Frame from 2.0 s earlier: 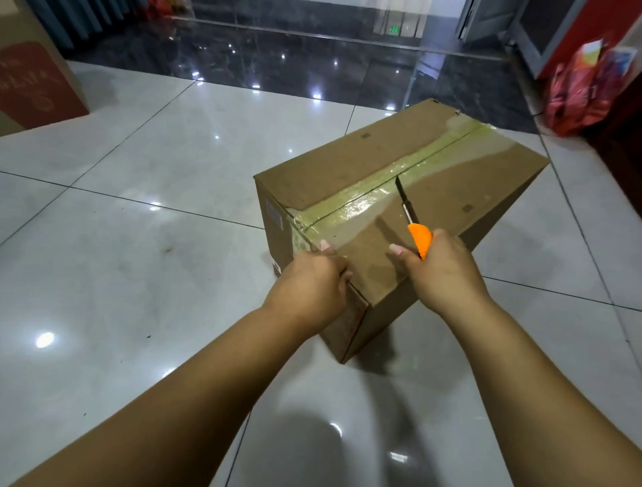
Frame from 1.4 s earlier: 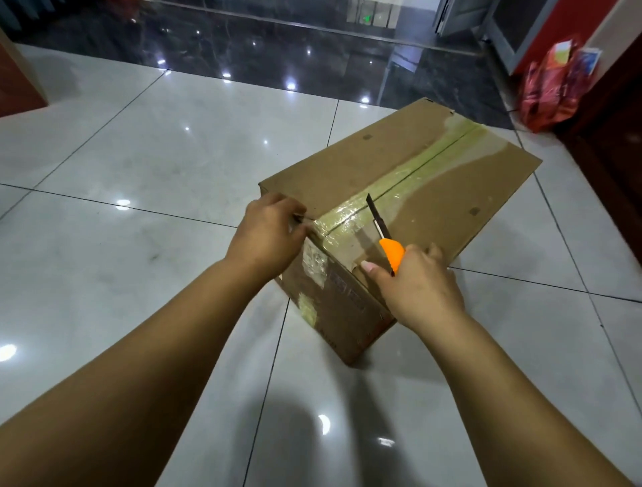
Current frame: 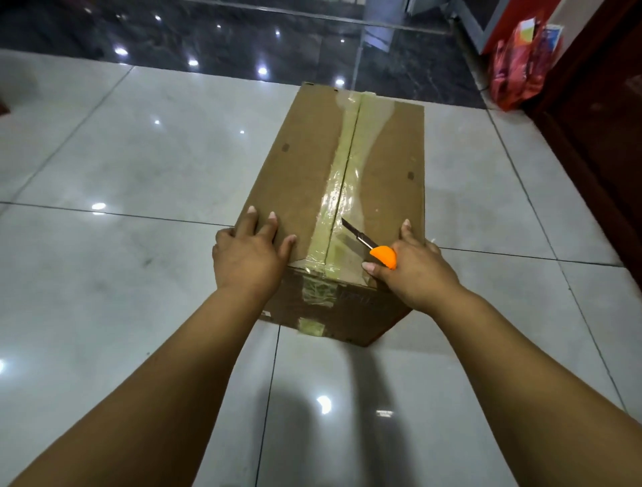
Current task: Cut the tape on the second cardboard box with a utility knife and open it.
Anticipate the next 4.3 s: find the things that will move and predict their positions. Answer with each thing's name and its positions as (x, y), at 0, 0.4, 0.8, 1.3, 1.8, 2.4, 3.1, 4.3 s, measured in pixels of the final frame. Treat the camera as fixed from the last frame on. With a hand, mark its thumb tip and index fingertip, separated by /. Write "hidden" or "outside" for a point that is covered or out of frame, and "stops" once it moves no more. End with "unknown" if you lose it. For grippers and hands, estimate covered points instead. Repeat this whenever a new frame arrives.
brown cardboard box with yellow tape: (336, 206) (323, 241) (332, 259) (326, 256) (320, 250) (315, 244) (305, 235) (315, 251)
orange utility knife: (385, 257) (396, 294) (406, 307) (409, 304) (405, 288) (393, 270) (350, 239) (394, 337)
left hand: (290, 236)/(270, 215) (298, 301)/(263, 276) (313, 338)/(277, 313) (345, 310)/(327, 268) (360, 308)/(340, 260) (359, 304)/(343, 259) (337, 288)/(310, 236) (329, 291)/(329, 262)
right hand: (363, 263)/(386, 259) (382, 295)/(402, 284) (389, 314)/(409, 300) (388, 313)/(408, 301) (380, 305)/(417, 273) (377, 280)/(398, 273) (321, 230)/(327, 220) (365, 326)/(374, 326)

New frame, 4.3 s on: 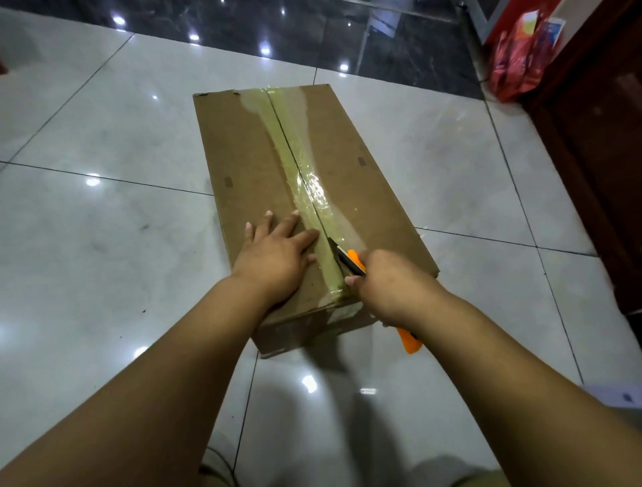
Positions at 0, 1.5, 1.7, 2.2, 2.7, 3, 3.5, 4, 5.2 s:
brown cardboard box with yellow tape: (306, 211) (311, 214) (309, 213) (308, 211) (312, 218) (316, 228) (324, 240) (323, 250) (326, 257)
orange utility knife: (371, 287) (396, 247) (393, 248) (396, 248) (399, 252) (403, 265) (421, 304) (424, 356) (404, 368)
left hand: (316, 247)/(318, 223) (343, 316)/(342, 243) (341, 315)/(339, 248) (341, 314)/(340, 262) (342, 309)/(343, 275) (349, 316)/(351, 286) (366, 325)/(360, 298) (360, 279)/(369, 271) (365, 289)/(360, 306)
right hand: (345, 276)/(354, 279) (359, 274)/(399, 243) (358, 273)/(398, 243) (358, 272)/(399, 243) (360, 271)/(398, 242) (369, 279)/(402, 253) (395, 299)/(414, 281) (406, 335)/(405, 329) (384, 346)/(381, 327)

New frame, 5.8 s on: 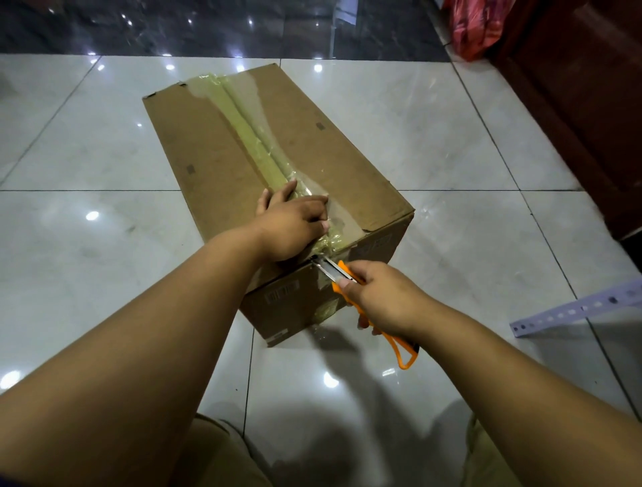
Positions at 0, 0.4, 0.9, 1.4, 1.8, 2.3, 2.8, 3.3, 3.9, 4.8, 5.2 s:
brown cardboard box with yellow tape: (279, 196) (278, 195) (278, 189) (268, 193) (257, 194) (259, 196) stops
orange utility knife: (361, 296) (383, 267) (357, 230) (347, 220) (345, 229) (346, 231) (351, 237) (356, 239) (373, 255) (367, 276) (360, 286)
left hand: (326, 221)/(321, 234) (344, 223)/(317, 213) (285, 226)/(290, 213) (201, 268)/(202, 232) (200, 277)/(184, 246) (223, 273)/(189, 251) (223, 287)/(215, 273) (218, 278)/(207, 259) (306, 227)/(300, 221) (323, 230)/(312, 219) (327, 229)/(314, 216)
right hand: (335, 273)/(332, 273) (351, 257)/(363, 249) (368, 251)/(364, 231) (361, 241)/(354, 224) (344, 243)/(351, 223) (341, 247)/(349, 225) (338, 251)/(351, 233) (344, 255)/(358, 228) (371, 271)/(372, 240) (368, 281)/(364, 246) (350, 294)/(356, 265)

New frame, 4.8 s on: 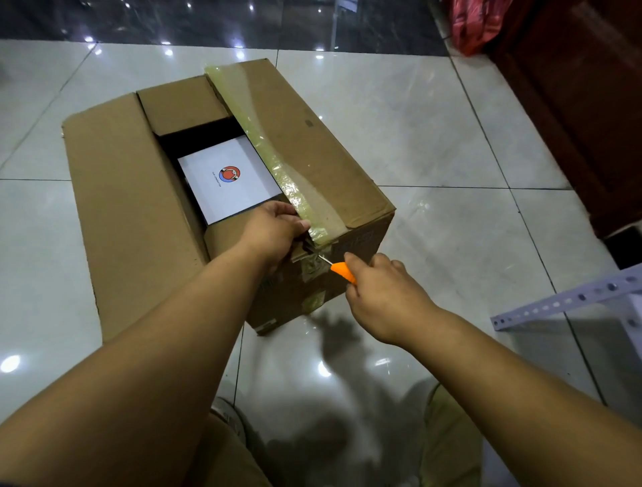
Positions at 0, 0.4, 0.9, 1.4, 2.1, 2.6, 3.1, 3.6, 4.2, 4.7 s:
orange utility knife: (345, 272) (338, 282) (341, 280) (352, 265) (380, 254) (465, 241) (619, 159) outside hidden hidden
left hand: (306, 227)/(297, 216) (310, 226)/(298, 214) (311, 225)/(300, 210) (311, 223)/(302, 209) (302, 199)/(292, 194) (371, 171)/(365, 168) (531, 73)/(523, 69) outside unknown
right hand: (346, 277)/(344, 243) (327, 288)/(336, 261) (336, 285)/(342, 256) (348, 271)/(353, 238) (377, 250)/(368, 249) (453, 204)/(440, 225) (626, 136)/(606, 106) outside unknown

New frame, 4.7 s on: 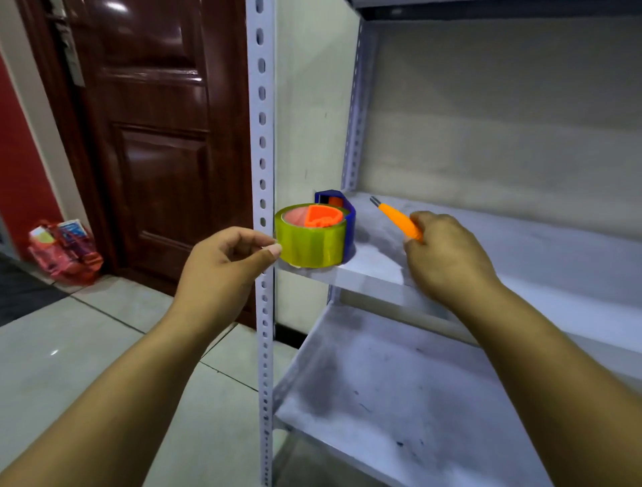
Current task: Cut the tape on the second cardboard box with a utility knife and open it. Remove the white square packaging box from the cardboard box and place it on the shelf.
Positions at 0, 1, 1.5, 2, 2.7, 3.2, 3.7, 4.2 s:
orange utility knife: (406, 225) (429, 258) (429, 258) hidden hidden hidden hidden hidden
left hand: (277, 248)/(278, 245) (257, 297)/(258, 300) (118, 400)/(120, 409) outside outside outside outside outside
right hand: (413, 241)/(411, 241) (350, 247)/(353, 248) (170, 383)/(178, 386) outside outside outside outside outside

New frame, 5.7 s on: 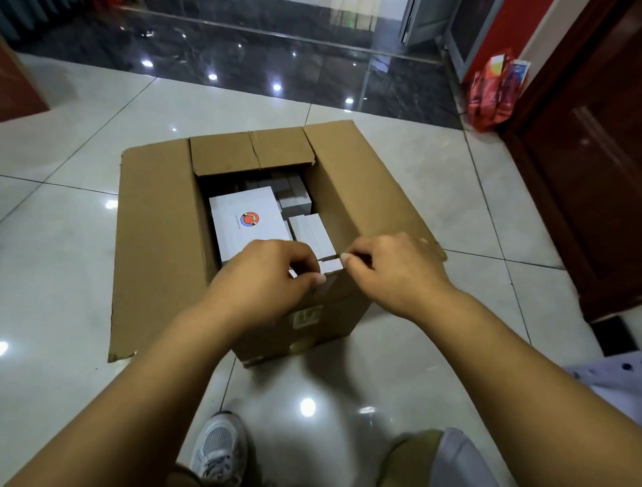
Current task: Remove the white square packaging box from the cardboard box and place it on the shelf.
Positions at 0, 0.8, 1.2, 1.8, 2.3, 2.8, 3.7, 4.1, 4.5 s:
brown cardboard box with yellow tape: (276, 236) (279, 251) (282, 251) (316, 280) (315, 288) (304, 284) (312, 250) (309, 238) (308, 219)
left hand: (324, 271)/(319, 278) (294, 329)/(286, 319) (288, 333)/(294, 325) (281, 365)/(286, 372) (309, 349)/(307, 347) (282, 235)/(281, 240) (256, 204)/(245, 183) (258, 192)/(248, 175) (271, 175)/(256, 164)
right hand: (344, 247)/(344, 256) (333, 325)/(339, 295) (333, 317)/(345, 300) (328, 385)/(348, 372) (325, 372)/(339, 369) (328, 271)/(337, 275) (326, 194)/(326, 181) (341, 176)/(337, 163) (339, 118)/(342, 92)

